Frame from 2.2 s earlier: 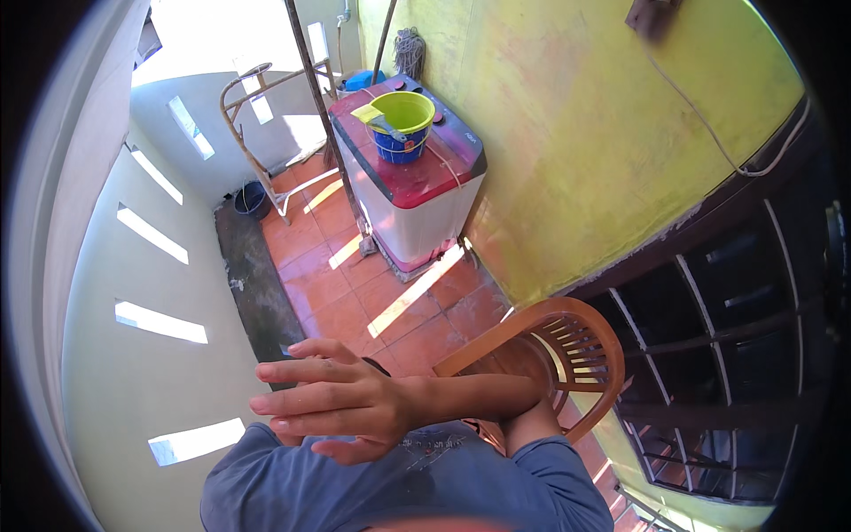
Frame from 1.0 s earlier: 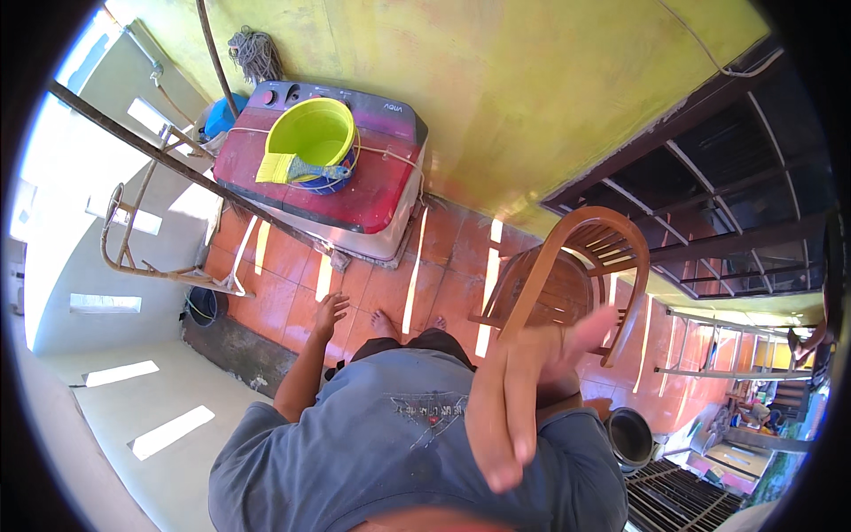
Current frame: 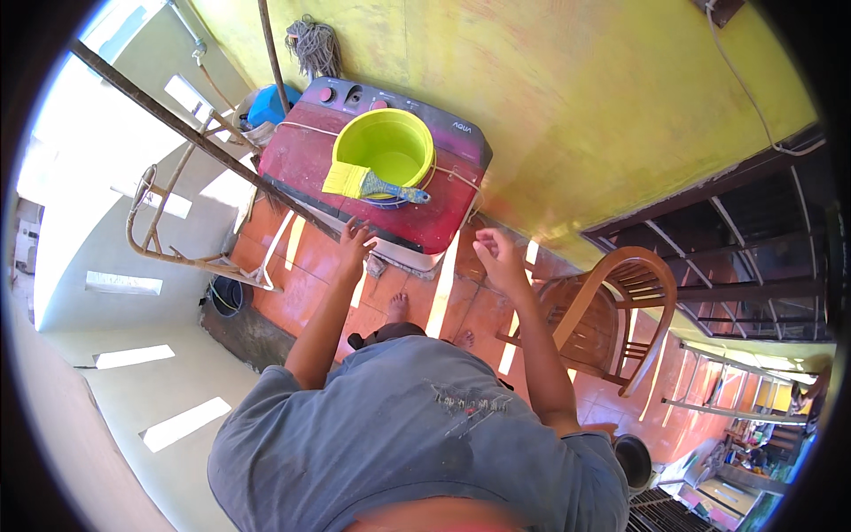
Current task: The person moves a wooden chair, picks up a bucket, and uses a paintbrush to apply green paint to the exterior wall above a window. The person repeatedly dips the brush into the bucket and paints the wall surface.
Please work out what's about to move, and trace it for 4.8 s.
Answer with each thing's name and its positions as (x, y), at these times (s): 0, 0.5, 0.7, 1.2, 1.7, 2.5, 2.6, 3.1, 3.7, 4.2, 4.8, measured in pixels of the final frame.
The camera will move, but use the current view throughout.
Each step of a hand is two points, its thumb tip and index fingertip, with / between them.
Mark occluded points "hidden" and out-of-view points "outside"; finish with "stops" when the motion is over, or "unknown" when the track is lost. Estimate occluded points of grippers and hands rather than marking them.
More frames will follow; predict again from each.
blue bucket with lime green interior: (383, 154) (383, 154) (383, 154) (388, 155) (406, 182) (593, 416) (603, 429) (611, 473) (635, 478) (665, 441) (718, 363)
paintbrush with blue handle: (371, 185) (370, 185) (374, 175) (484, 178) (554, 238) (643, 425) (650, 444) (637, 502) (658, 497) (692, 455) (747, 366)
left hand: (363, 227)/(357, 217) (373, 208)/(374, 205) (372, 208)/(374, 206) (360, 195)/(367, 195) (395, 157)/(409, 151) (604, 407)/(606, 411) (615, 418)/(613, 424) (633, 421)/(629, 426) (627, 332)/(624, 326) (581, 276)/(584, 261) (742, 243)/(751, 248)
right hand: (474, 246)/(478, 236) (409, 203)/(409, 187) (410, 198)/(412, 186) (484, 220)/(489, 219) (521, 271)/(524, 266) (605, 429)/(605, 429) (614, 443)/(614, 443) (614, 494)/(613, 495) (637, 495)/(635, 494) (669, 459)/(668, 457) (725, 383)/(725, 381)

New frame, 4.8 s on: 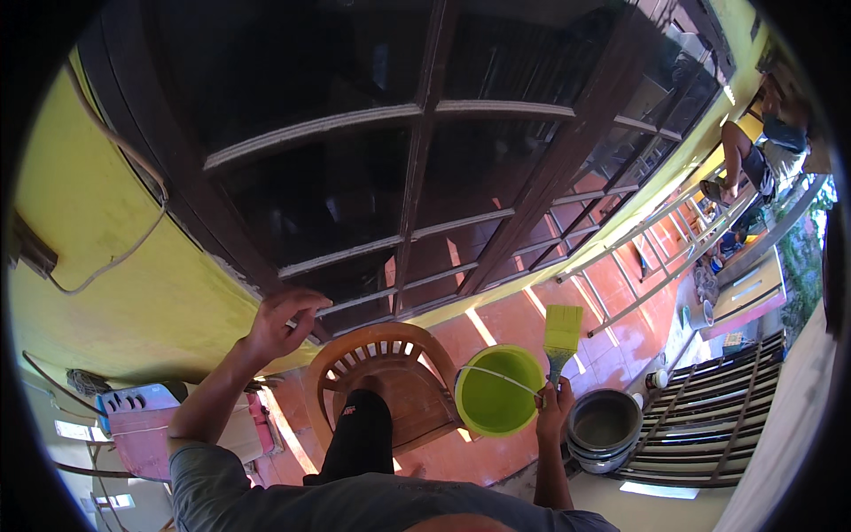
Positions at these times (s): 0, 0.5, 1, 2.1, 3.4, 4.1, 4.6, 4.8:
blue bucket with lime green interior: (499, 390) (522, 339) (498, 301) (279, 267) (245, 317) (201, 317) (256, 317) (265, 328)
paintbrush with blue handle: (560, 347) (597, 298) (585, 258) (545, 206) hidden (338, 287) (319, 316) (313, 314)
left hand: (311, 309)/(324, 302) (461, 341)/(471, 341) (524, 287)/(533, 295) (307, 148)/(357, 163) (255, 214)/(314, 202) (218, 194)/(247, 246) (248, 243)/(299, 248) (249, 246)/(293, 248)
right hand: (548, 384)/(547, 381) (578, 342)/(578, 338) (563, 304)/(555, 297) (632, 241)/(615, 240) (325, 282)/(323, 280) (357, 260)/(361, 238) (326, 300)/(333, 279) (316, 298)/(321, 278)

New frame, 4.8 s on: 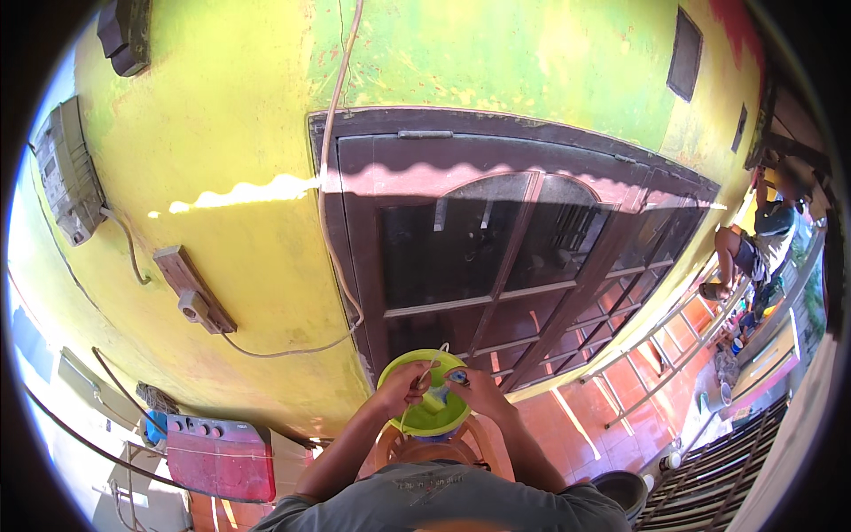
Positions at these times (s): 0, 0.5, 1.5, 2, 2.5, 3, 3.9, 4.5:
blue bucket with lime green interior: (425, 395) (414, 398) (413, 400) (416, 383) (406, 390) (384, 405) stops
paintbrush with blue handle: (444, 391) (439, 386) (438, 394) (459, 381) (533, 281) outside outside (492, 15)
left hand: (425, 363)/(439, 364) (414, 364)/(427, 363) (419, 364)/(432, 364) (411, 351)/(423, 349) (398, 362)/(412, 361) (382, 377)/(387, 384) stops
right hand: (449, 385)/(447, 377) (441, 379)/(443, 371) (447, 382)/(449, 375) (504, 369)/(498, 370) (569, 291)/(557, 289) outside unknown

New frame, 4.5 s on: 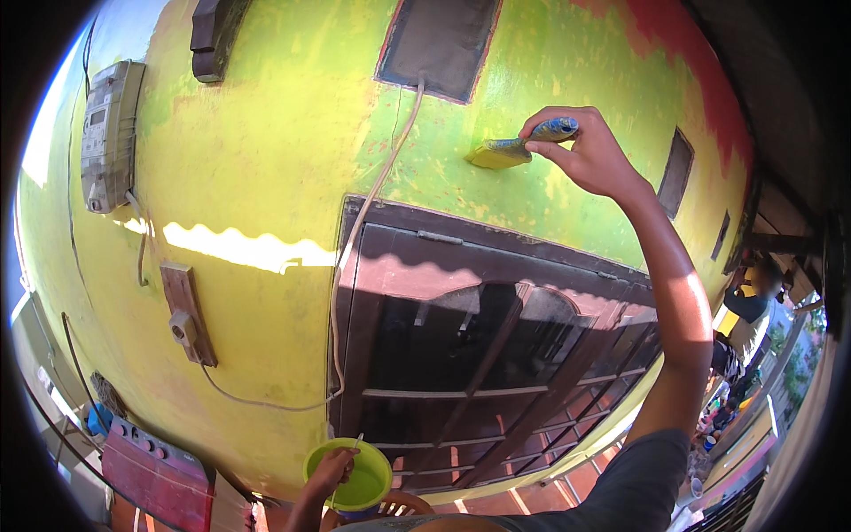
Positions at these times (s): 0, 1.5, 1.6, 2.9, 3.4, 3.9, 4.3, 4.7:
blue bucket with lime green interior: (348, 476) (348, 483) (349, 484) (343, 483) (333, 487) (317, 476) (307, 478) (297, 474)
paintbrush with blue handle: (520, 146) (519, 119) (517, 141) (505, 118) (462, 149) (436, 223) (468, 115) (452, 196)
left hand: (353, 450)/(353, 461) (348, 459)/(357, 462) (349, 459)/(357, 462) (346, 459)/(344, 472) (337, 465)/(336, 476) (321, 461)/(318, 461) (309, 459)/(306, 455) (295, 444)/(295, 434)
right hand: (534, 144)/(531, 137) (537, 99)/(534, 92) (536, 125)/(534, 118) (509, 138)/(502, 123) (475, 148)/(472, 137) (453, 234)/(440, 223) (473, 134)/(469, 122) (468, 212)/(459, 198)

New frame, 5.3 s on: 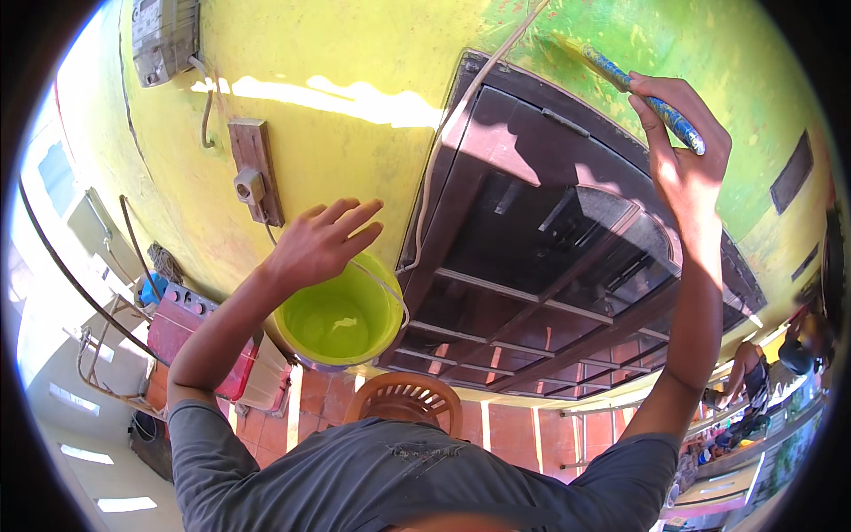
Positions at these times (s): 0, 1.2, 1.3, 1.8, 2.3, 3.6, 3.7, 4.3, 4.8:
blue bucket with lime green interior: (339, 310) (375, 254) (373, 256) (363, 258) (362, 259) (394, 289) (402, 294) (416, 302) (406, 295)
paintbrush with blue handle: (625, 85) (621, 71) (620, 72) (595, 44) (556, 98) (556, 4) (515, 22) (490, 57) (496, 17)
white electrical cable: (433, 153) (452, 106) (449, 107) (438, 100) (449, 115) (483, 136) (489, 135) (490, 143) (481, 138)
left hand: (347, 246)/(375, 227) (408, 145)/(454, 141) (406, 147)/(451, 142) (387, 144)/(423, 130) (386, 162)/(439, 140) (428, 210)/(487, 178) (440, 214)/(493, 182) (455, 219)/(502, 191) (445, 212)/(485, 182)
right hand: (639, 98)/(637, 84) (635, 88)/(632, 72) (633, 89)/(631, 71) (617, 79)/(597, 50) (558, 135)/(545, 119) (574, 20)/(572, 6) (525, 14)/(523, 3) (512, 67)/(497, 50) (517, 28)/(493, 11)

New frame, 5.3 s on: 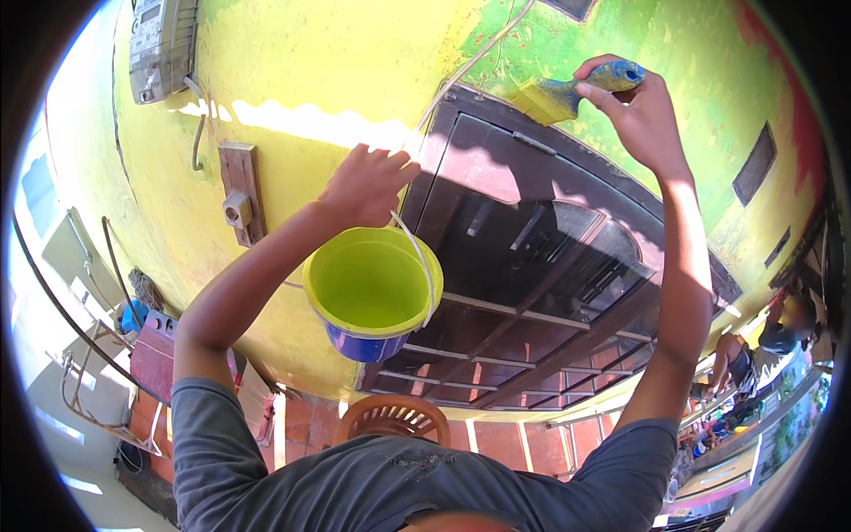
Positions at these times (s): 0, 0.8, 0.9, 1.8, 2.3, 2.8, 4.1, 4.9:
blue bucket with lime green interior: (372, 289) (368, 288) (369, 289) (380, 297) (369, 335) (347, 348) (364, 355) (401, 355)
paintbrush with blue handle: (576, 90) (533, 128) (542, 84) (618, 48) (599, 161) (628, 95) (557, 109) (472, 350)
white electrical cable: (406, 148) (413, 136) (414, 137) (418, 157) (417, 170) stops
left hand: (384, 201)/(406, 174) (381, 196)/(405, 169) (381, 196)/(407, 169) (378, 224)/(398, 206) (359, 287)/(363, 285) (339, 327)/(339, 328) (358, 334)/(365, 339) (399, 332)/(407, 337)
right hand: (579, 82)/(578, 76) (551, 134)/(542, 121) (554, 89)/(549, 79) (629, 57)/(630, 50) (611, 170)/(608, 161) (636, 123)/(630, 105) (571, 124)/(573, 114) (488, 342)/(489, 338)

